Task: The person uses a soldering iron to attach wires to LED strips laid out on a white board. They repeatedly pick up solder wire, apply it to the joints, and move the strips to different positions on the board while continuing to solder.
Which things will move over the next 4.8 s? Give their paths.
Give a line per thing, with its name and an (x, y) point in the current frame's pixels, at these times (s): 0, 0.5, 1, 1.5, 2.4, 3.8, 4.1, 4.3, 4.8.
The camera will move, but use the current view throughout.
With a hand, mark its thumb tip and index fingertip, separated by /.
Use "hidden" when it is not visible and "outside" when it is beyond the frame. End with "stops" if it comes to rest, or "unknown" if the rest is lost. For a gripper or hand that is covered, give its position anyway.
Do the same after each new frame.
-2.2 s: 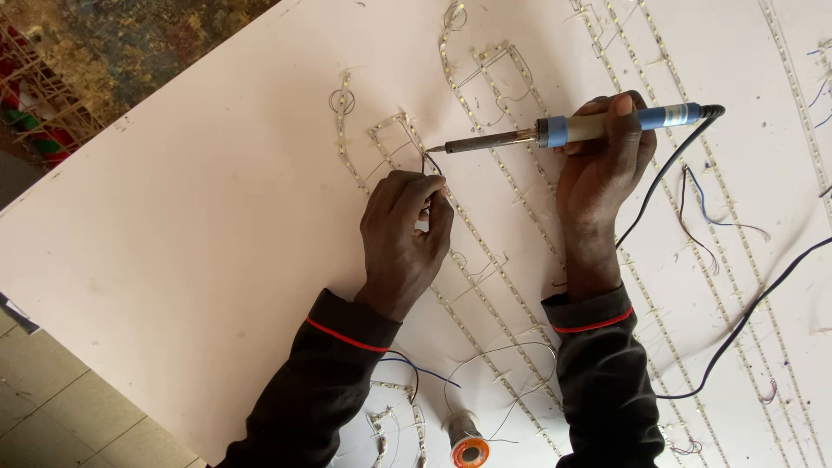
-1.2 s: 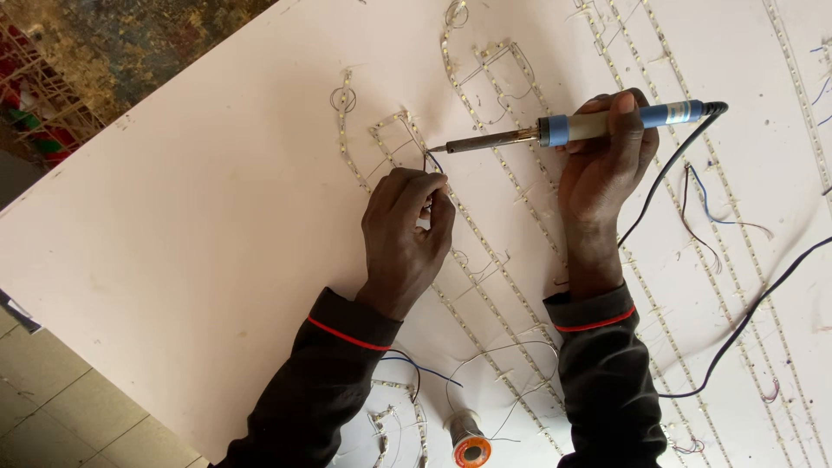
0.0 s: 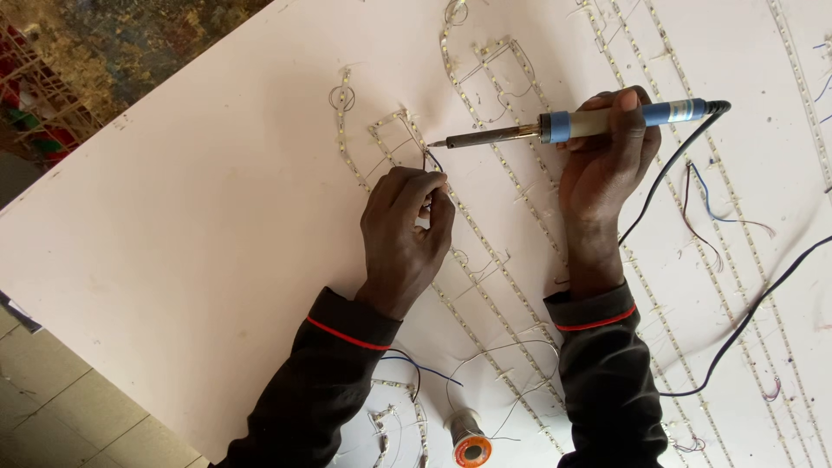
blue and grey soldering iron: (573, 124) (571, 125) (572, 124) (574, 125) (629, 147) outside outside outside outside
blue and brown wire pair: (434, 162) (434, 162) (434, 162) (436, 162) (439, 154) hidden (429, 201) stops
left hand: (438, 186)/(448, 179) (438, 186)/(449, 180) (438, 185)/(448, 179) (432, 193)/(449, 187) (425, 187)/(427, 197) unknown
right hand: (627, 99)/(600, 111) (627, 100)/(601, 112) (627, 99)/(599, 114) (633, 96)/(590, 116) (694, 130)/(634, 137) outside outside/(403, 458) outside outside

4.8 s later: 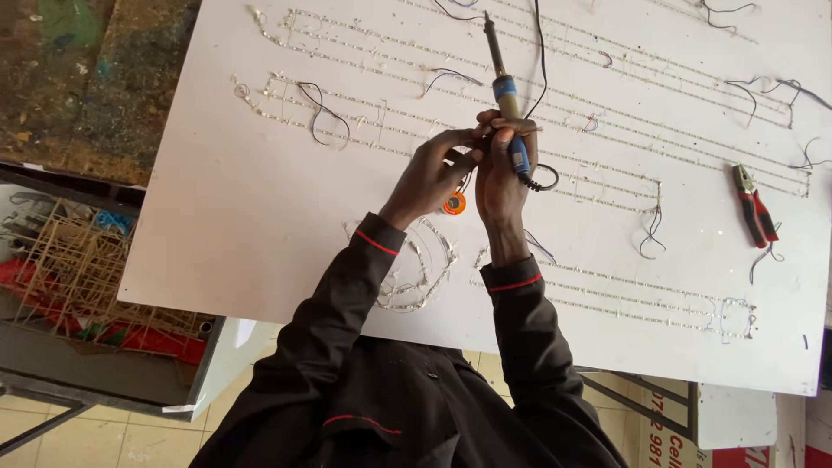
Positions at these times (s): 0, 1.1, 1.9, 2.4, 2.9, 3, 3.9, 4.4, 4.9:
blue and grey soldering iron: (507, 100) (727, 163) (623, 221) (649, 236) (706, 189) (695, 193) (671, 269) (742, 235) (766, 219)
orange spool of solder wire: (454, 203) (454, 203) (461, 198) (456, 195) (458, 194) (457, 192) (472, 205) (617, 248) (617, 248)
blue and brown wire pair: hidden (364, 124) (370, 146) stops
left hand: (484, 150)/(486, 133) (365, 149)/(355, 130) (464, 188)/(466, 191) (455, 181)/(460, 180) (456, 180)/(461, 178) (456, 182)/(462, 179) (468, 191)/(477, 184) (610, 231)/(620, 220) (620, 234)/(625, 233)
right hand: (511, 125)/(499, 123) (730, 199)/(718, 195) (670, 245)/(636, 231) (699, 257)/(663, 239) (754, 215)/(735, 195) (727, 216)/(705, 198) (696, 291)/(683, 268) (770, 256)/(757, 233) (796, 241)/(783, 218)

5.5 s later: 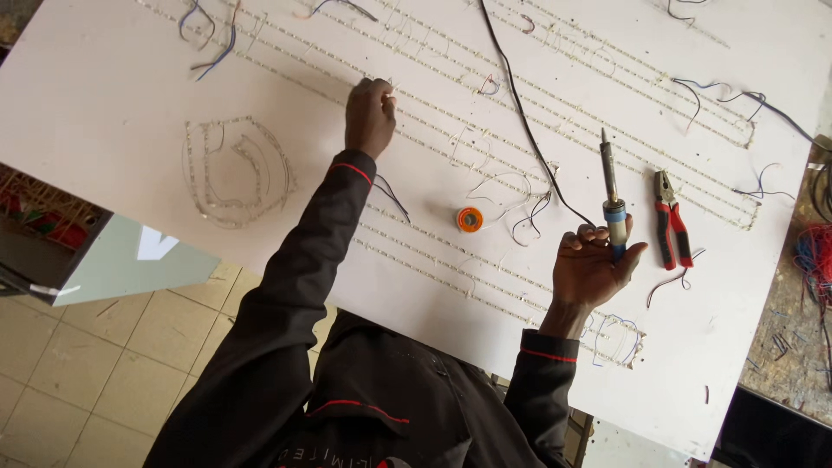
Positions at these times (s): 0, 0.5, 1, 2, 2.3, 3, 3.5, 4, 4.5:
blue and grey soldering iron: (616, 221) (571, 216) (651, 225) (591, 212) (568, 199) (588, 195) (586, 194) (587, 205) (526, 209)
right hand: (642, 252)/(632, 219) (597, 243)/(584, 212) (683, 260)/(667, 218) (626, 243)/(608, 210) (599, 220)/(577, 195) (618, 228)/(601, 194) (619, 226)/(602, 193) (622, 231)/(601, 200) (556, 234)/(542, 203)

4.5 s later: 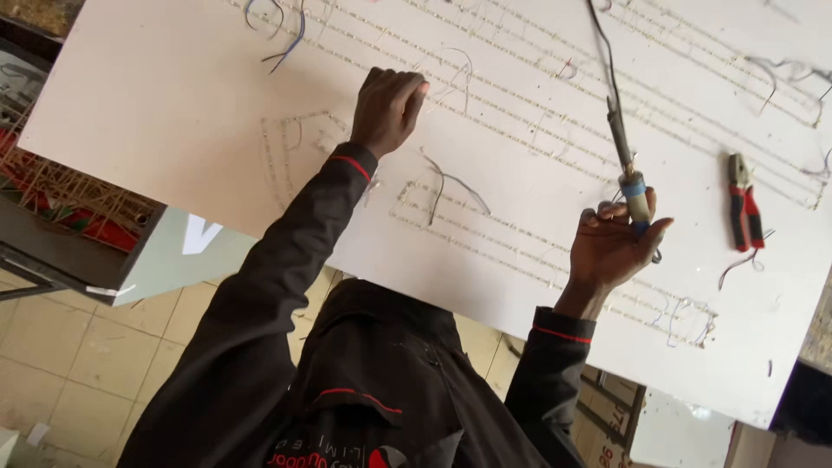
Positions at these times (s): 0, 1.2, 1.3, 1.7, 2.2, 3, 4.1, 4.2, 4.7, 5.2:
blue and grey soldering iron: (634, 196) (535, 168) (527, 166) (552, 182) (583, 198) (506, 130) (393, 166) (380, 166) (359, 167) (354, 168)
blue and brown wire pair: (294, 39) (235, 73) (248, 67) stops
left hand: (420, 85)/(420, 93) (234, 103)/(236, 111) (253, 101)/(246, 103) (358, 102)/(364, 96) (445, 88)/(441, 86) unknown
right hand: (671, 222)/(651, 190) (567, 186)/(543, 161) (563, 183)/(537, 157) (585, 197)/(558, 172) (619, 216)/(592, 192) (540, 146)/(515, 121) (406, 175)/(402, 166) (391, 174)/(389, 171) (360, 172)/(369, 167) (353, 173)/(364, 171)

